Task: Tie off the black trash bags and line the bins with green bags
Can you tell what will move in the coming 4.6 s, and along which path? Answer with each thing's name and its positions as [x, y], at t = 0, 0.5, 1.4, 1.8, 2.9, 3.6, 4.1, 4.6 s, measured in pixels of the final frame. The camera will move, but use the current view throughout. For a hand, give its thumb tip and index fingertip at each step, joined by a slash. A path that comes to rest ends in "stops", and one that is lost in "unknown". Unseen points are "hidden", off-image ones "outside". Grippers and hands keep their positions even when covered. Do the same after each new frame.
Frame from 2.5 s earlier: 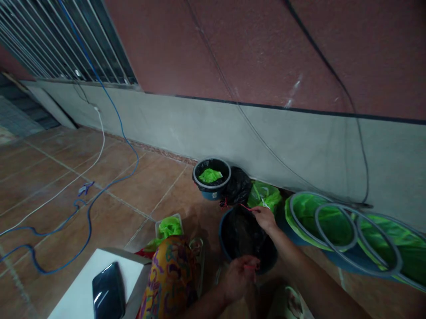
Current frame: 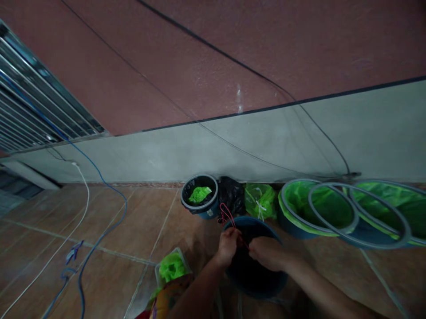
left hand: [239, 231]/[243, 236] [250, 244]/[255, 250] [241, 242]/[248, 243] [242, 240]/[248, 240] [239, 234]/[239, 239] [253, 237]/[255, 244] [246, 239]/[245, 237] [241, 237]/[249, 236]
right hand: [251, 253]/[256, 262] [246, 227]/[249, 234] unknown

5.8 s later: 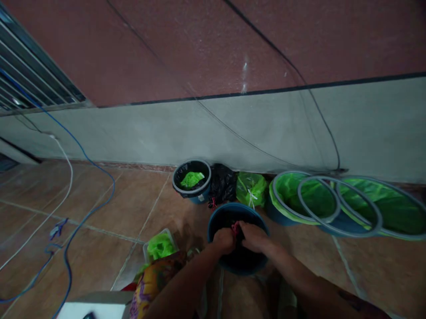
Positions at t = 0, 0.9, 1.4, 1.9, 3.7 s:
black trash bag with red drawstring: [238, 247] [239, 248] [245, 193] [235, 179] [220, 192]
green trash bag: [160, 245] [160, 245] [160, 245] [160, 245] [152, 253]
left hand: [235, 240]/[235, 241] [228, 221]/[236, 224] [207, 192]/[210, 189] [215, 197]/[212, 191] [154, 269]/[159, 268]

